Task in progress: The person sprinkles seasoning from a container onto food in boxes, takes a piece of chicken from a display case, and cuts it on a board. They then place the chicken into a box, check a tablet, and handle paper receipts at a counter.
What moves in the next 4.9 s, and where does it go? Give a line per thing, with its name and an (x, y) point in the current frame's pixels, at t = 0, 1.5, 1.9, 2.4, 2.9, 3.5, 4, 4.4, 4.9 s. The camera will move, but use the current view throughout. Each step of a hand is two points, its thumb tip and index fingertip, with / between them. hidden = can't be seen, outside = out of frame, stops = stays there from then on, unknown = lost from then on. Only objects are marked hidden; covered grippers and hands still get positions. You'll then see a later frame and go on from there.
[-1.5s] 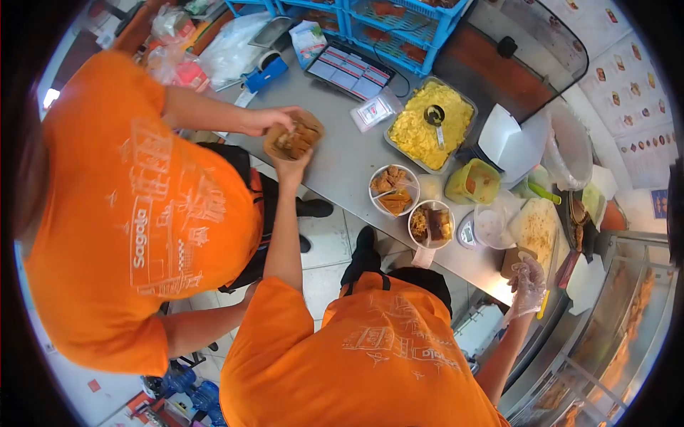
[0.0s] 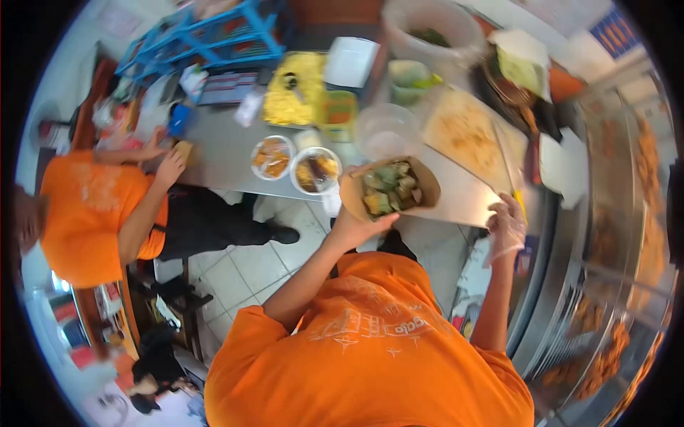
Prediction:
brown paper box of green-sauced chicken: (390, 189) (186, 146) stops
left hand: (394, 218)/(369, 173) (212, 101)/(205, 98) (210, 98)/(202, 98) (209, 99)/(204, 97) (211, 101)/(200, 101) (233, 380)/(242, 375) (277, 398)/(303, 390) (262, 183)/(259, 147) (256, 178)/(268, 130)
right hand: (500, 204)/(501, 196) (328, 179)/(334, 174) (333, 168)/(346, 162) (431, 305)/(437, 303) (396, 333)/(406, 327) (386, 352)/(388, 351) (406, 380)/(405, 378) (388, 271)/(391, 267) (338, 207)/(342, 216)

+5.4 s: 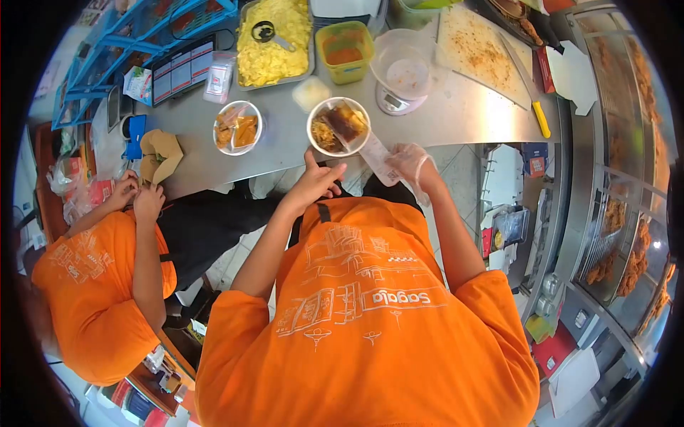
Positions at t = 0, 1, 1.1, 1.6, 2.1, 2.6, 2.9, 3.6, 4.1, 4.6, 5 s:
paper bowl of food with sauce packet: (339, 127) (242, 189) (227, 192) (186, 180) (193, 143) stops
short white order receipt: (379, 160) (345, 150) (302, 160) (234, 160) (220, 178) stops
left hand: (343, 165)/(320, 152) (248, 215)/(243, 197) (233, 215)/(229, 201) (184, 200)/(187, 187) (187, 174)/(175, 155) (176, 130)/(168, 116) (166, 111)/(153, 103) (171, 109)/(155, 100) stops
right hand: (385, 156)/(390, 160) (349, 148)/(346, 147) (302, 154)/(303, 152) (245, 171)/(246, 165) (219, 166)/(230, 173) (290, 147)/(296, 146) (290, 151)/(299, 149) (310, 172)/(327, 164) (310, 182)/(328, 172) (295, 162)/(308, 154) (281, 156)/(293, 153)

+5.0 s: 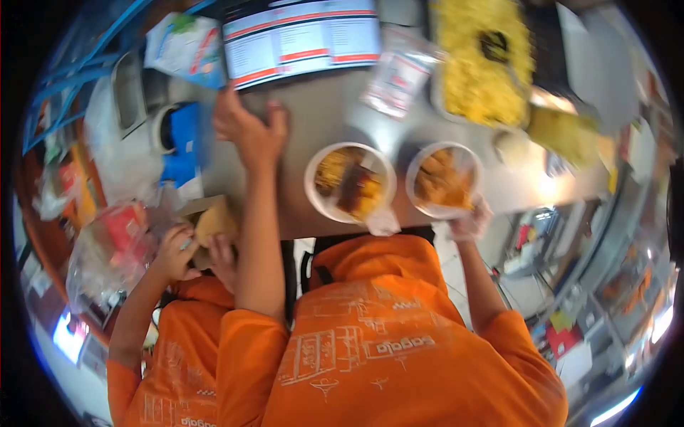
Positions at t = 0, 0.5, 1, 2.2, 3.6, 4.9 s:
paper bowl of fried chicken pieces: (445, 180) (465, 204) (425, 178) hidden hidden hidden
left hand: (274, 103)/(233, 84) (325, 256)/(339, 253) (336, 212)/(354, 208) (581, 126)/(573, 123) (617, 255)/(620, 254) (612, 245)/(613, 245)
right hand: (455, 202)/(463, 197) (490, 179)/(473, 169) (440, 171)/(437, 163) (555, 268)/(557, 263) unknown

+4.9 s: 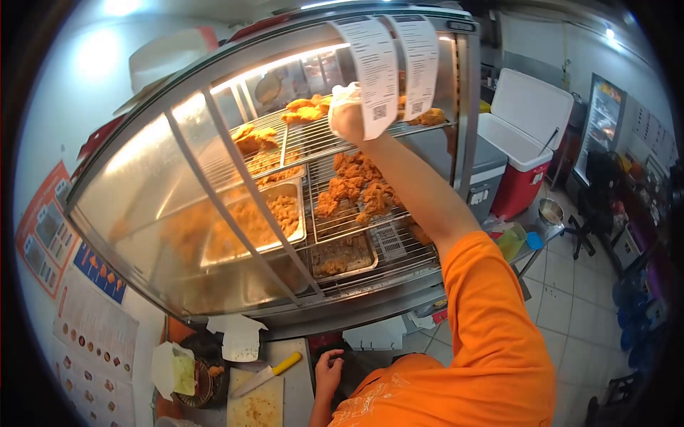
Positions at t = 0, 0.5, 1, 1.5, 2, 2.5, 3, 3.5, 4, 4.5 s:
yellow-handled knife: (267, 374) (267, 374) (267, 374) (267, 374) (267, 374) (260, 376) (254, 378) (243, 406) (239, 407) (240, 414)
fried chicken fillets: hidden hidden (317, 119) (264, 369) (257, 413) (251, 418) stops
left hand: (340, 359)/(341, 351) (358, 347)/(360, 338) (359, 338)/(363, 331) (352, 386)/(349, 380) outside outside outside (234, 426)/(218, 412) outside/(220, 414) outside/(225, 420)
right hand: (339, 98)/(344, 97) (344, 86)/(336, 82) (312, 137)/(315, 120) (276, 382)/(250, 375) (268, 419)/(245, 408) outside/(238, 423) (273, 369)/(266, 369) (266, 396)/(245, 398) (267, 396)/(243, 400) (264, 402)/(243, 406)

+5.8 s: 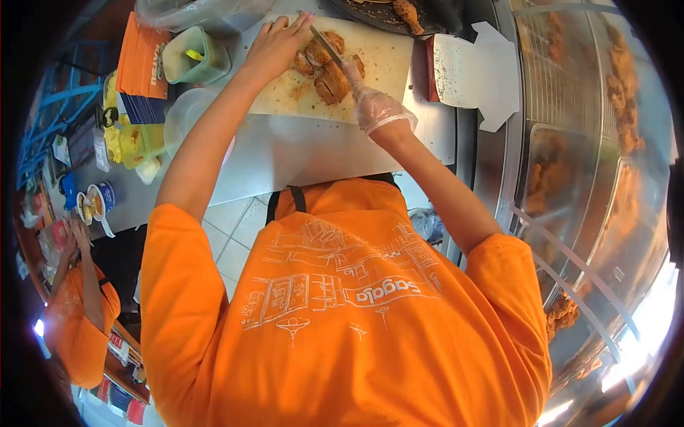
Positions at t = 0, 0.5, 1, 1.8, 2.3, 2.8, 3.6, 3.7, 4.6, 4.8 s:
yellow-handled knife: (328, 49) (318, 46) (330, 48) (358, 53) (309, 143) (244, 321) hidden hidden hidden hidden
left hand: (280, 44)/(307, 17) (271, 44)/(303, 16) (283, 47)/(313, 14) (314, 36)/(322, 13) (235, 239)/(221, 228) (128, 236)/(117, 216) (102, 291)/(82, 278) (117, 291)/(106, 283) (121, 336)/(118, 333) (111, 338)/(110, 336)
right hand: (368, 105)/(352, 61) (356, 98)/(343, 57) (364, 102)/(350, 62) (385, 105)/(376, 73) (302, 91)/(308, 76) (121, 230)/(120, 195) (86, 268)/(91, 272) (90, 309)/(97, 307) (75, 293)/(70, 289) (74, 310)/(73, 310)

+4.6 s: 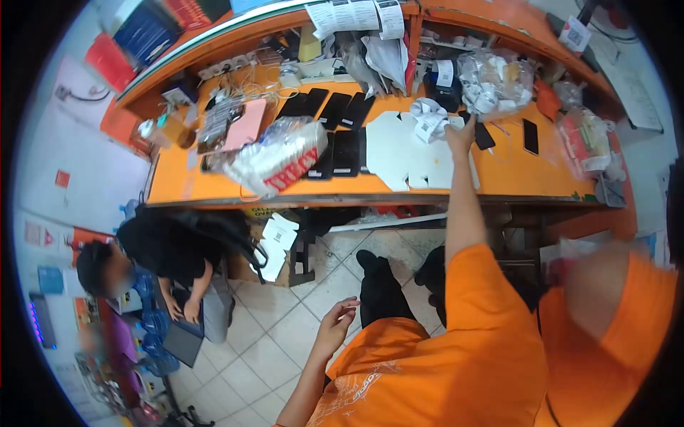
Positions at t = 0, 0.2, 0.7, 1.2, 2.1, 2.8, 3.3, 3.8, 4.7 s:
long strip of printed receipts: (430, 118) (420, 103) (343, 36) (335, 84) (349, 63) (335, 68) (347, 52) (336, 91) (319, 88)
left hand: (352, 313)/(359, 305) (336, 240)/(342, 232) (340, 82)/(326, 56) (322, 65)/(322, 61) (346, 46)/(352, 44) (314, 26)/(321, 24) (350, 42)/(352, 36) (334, 75)/(332, 76) (314, 62)/(299, 50)
right hand: (448, 126)/(463, 117) (431, 95)/(429, 87) (359, 20)/(338, 9) (366, 63)/(365, 62) (362, 82)/(377, 60) (365, 107)/(357, 112) (359, 55)/(361, 58) (360, 83)/(359, 85) (315, 105)/(319, 100)

